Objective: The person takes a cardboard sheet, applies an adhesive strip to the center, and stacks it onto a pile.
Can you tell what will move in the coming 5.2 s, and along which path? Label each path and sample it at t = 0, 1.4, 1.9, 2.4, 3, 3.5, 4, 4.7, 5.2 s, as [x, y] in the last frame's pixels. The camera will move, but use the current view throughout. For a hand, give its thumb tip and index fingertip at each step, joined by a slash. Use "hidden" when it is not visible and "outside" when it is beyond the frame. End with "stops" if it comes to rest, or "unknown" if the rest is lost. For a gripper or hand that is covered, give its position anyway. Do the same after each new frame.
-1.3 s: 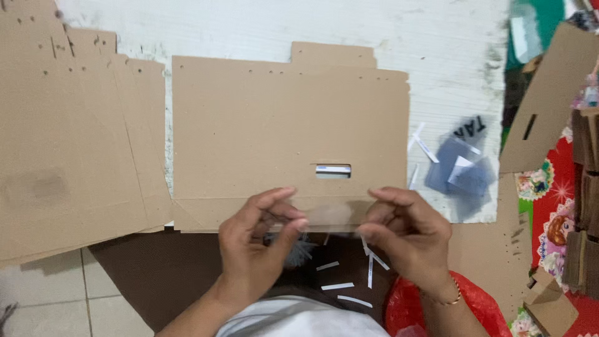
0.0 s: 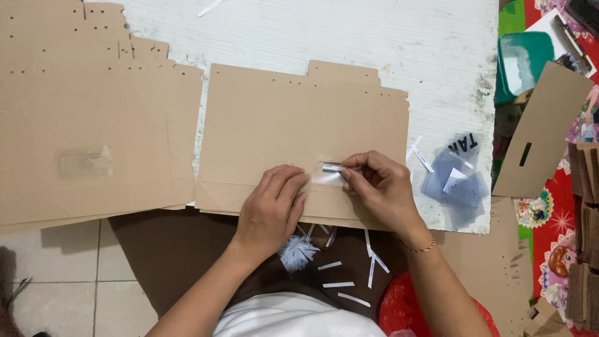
brown cardboard sheet: [301, 145] [301, 145] [292, 129] [126, 141] stops
clear plastic film piece: [329, 172] [334, 170] [329, 167] [141, 165] stops
white tape backing strip: hidden hidden hidden [319, 174] [318, 176] [312, 274] hidden hidden hidden
white tape backing strip: hidden hidden hidden [326, 157] [326, 157] [326, 157] [326, 159] [380, 208] [380, 208]
left hand: [304, 192]/[307, 178] [227, 160]/[192, 134] [207, 155]/[182, 124] unknown
right hand: [344, 172]/[343, 166] [377, 190]/[389, 156] [384, 192]/[393, 155] [356, 179]/[357, 174] [341, 185]/[345, 186] [337, 260]/[326, 254] [342, 165]/[348, 165] [415, 209]/[413, 205] [418, 198]/[422, 187]

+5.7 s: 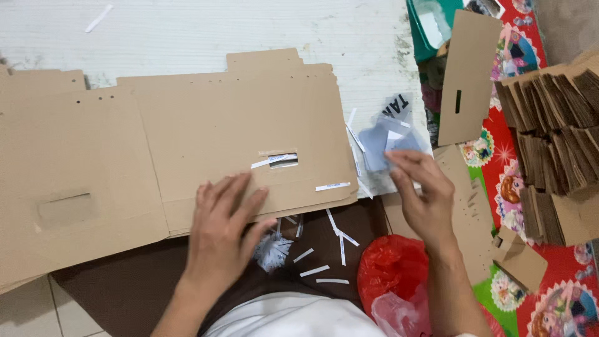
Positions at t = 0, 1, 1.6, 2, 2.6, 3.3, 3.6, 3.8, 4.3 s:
clear plastic film piece: [382, 157] [313, 222] [313, 227] [314, 225] [341, 215] [333, 211] [331, 211] [333, 209] [337, 207]
white tape backing strip: [265, 162] [270, 161] [275, 164] [274, 169] [266, 176] [281, 167] [285, 165] [285, 159] [287, 164]
left hand: [274, 217]/[267, 191] [256, 167]/[249, 168] [255, 168]/[250, 167] [251, 164]/[245, 174] [296, 258]/[294, 227] [282, 171]/[276, 166] [279, 164]/[272, 166] [273, 154]/[266, 169] [273, 160]/[271, 175]
right hand: [388, 174]/[383, 159] [331, 219]/[335, 204] [329, 223]/[333, 206] [331, 223]/[335, 206] [354, 200]/[362, 184] [344, 201]/[349, 189] [342, 203]/[347, 192] [344, 202]/[350, 191] [347, 199]/[353, 188]

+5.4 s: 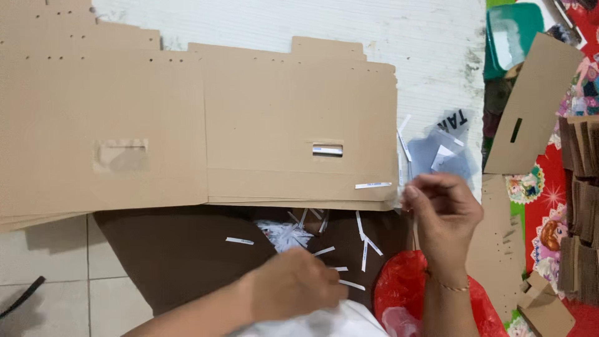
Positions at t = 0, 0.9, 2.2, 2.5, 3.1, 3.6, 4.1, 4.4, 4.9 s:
brown cardboard sheet: [294, 128] [294, 128] [294, 128] [294, 128] [300, 128] [389, 146] [167, 121] [29, 121] outside
clear plastic film piece: [395, 191] [321, 155] [304, 161] [322, 150] [329, 156] [388, 174] [238, 141] [86, 145] [46, 153]
left hand: [330, 291]/[328, 291] [293, 180]/[295, 163] [301, 176]/[299, 143] [300, 212]/[288, 148] [299, 204]/[301, 172] [297, 221]/[313, 179] [120, 157]/[122, 138] outside [97, 207]/[88, 158]
right hand: [407, 187]/[417, 178] [328, 144]/[324, 138] [303, 179]/[310, 139] [371, 178]/[387, 144] [389, 200]/[394, 168] [472, 253]/[553, 201] [407, 220]/[414, 189] [389, 214]/[389, 190] [388, 214]/[389, 192]

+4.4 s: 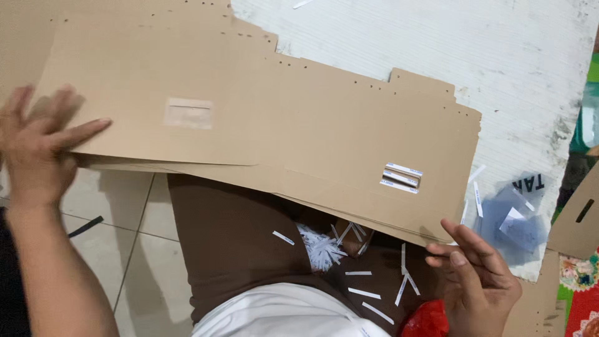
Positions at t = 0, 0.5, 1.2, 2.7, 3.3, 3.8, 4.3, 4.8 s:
brown cardboard sheet: [154, 82] [111, 87] [75, 66] [180, 82] stops
clear plastic film piece: [189, 113] [171, 112] [122, 94] [158, 94] stops
left hand: [61, 145]/[105, 115] [185, 168]/[196, 125] [107, 160]/[150, 109] [357, 230]/[382, 219] [359, 227]/[382, 219] [361, 229]/[387, 220] stops
right hand: [454, 254]/[459, 230] [450, 254]/[456, 232] [451, 254]/[456, 234] [414, 237]/[414, 237] [418, 176]/[423, 177] [390, 312]/[407, 314] [508, 259]/[526, 259] [501, 255]/[524, 246]

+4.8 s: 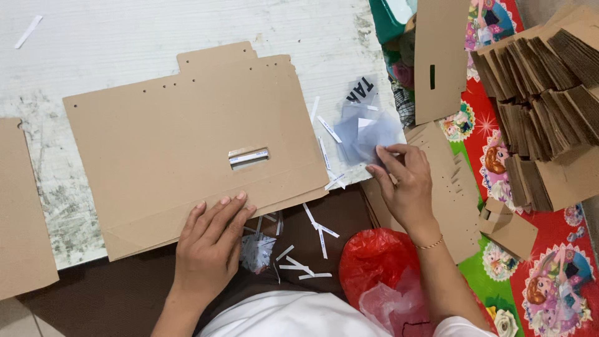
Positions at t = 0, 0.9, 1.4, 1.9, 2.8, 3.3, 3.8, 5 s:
brown cardboard sheet: [198, 154] [198, 154] [198, 154] [198, 154] [198, 154] [198, 154] [198, 154] [128, 155]
clear plastic film piece: [376, 148] [290, 228] [261, 184] [246, 163] [249, 160] [251, 159] [251, 159] [194, 171]
left hand: [232, 228]/[252, 206] [283, 254]/[286, 222] [225, 203]/[228, 194] [224, 195]/[222, 185] [219, 190]/[220, 164] [131, 198]/[72, 179] [130, 198]/[70, 178] [57, 228]/[50, 234]
right hand: [369, 166]/[377, 148] [312, 219]/[308, 206] [275, 168]/[275, 158] [256, 151]/[250, 149] [233, 179]/[225, 151] [289, 167]/[293, 127] [289, 166]/[292, 128] [310, 160]/[301, 136]

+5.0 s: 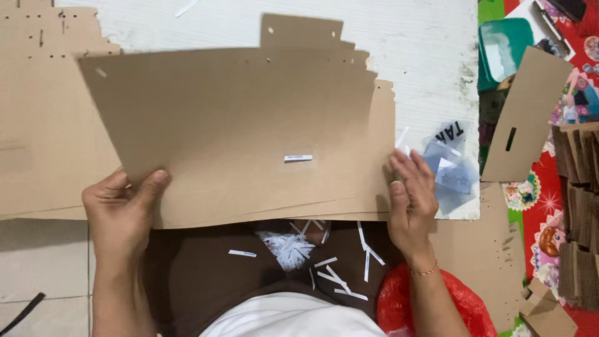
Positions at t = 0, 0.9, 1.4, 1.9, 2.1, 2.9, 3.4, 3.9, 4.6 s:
brown cardboard sheet: [248, 131] [75, 130] stops
clear plastic film piece: [292, 161] [76, 154] stops
white tape backing strip: hidden [315, 172] [315, 172] [313, 172] [312, 171] [312, 174] [333, 269] hidden hidden
white tape backing strip: hidden [317, 154] [317, 154] [317, 154] [317, 154] [317, 154] [317, 154] [316, 157] [316, 275]
right hand: [400, 184]/[394, 159] [383, 160]/[386, 155] [348, 180]/[341, 174] [344, 180]/[341, 183] [341, 175]/[339, 178] [339, 188]/[334, 186] [338, 166]/[339, 160] [334, 161]/[339, 161] [331, 285]/[341, 283]

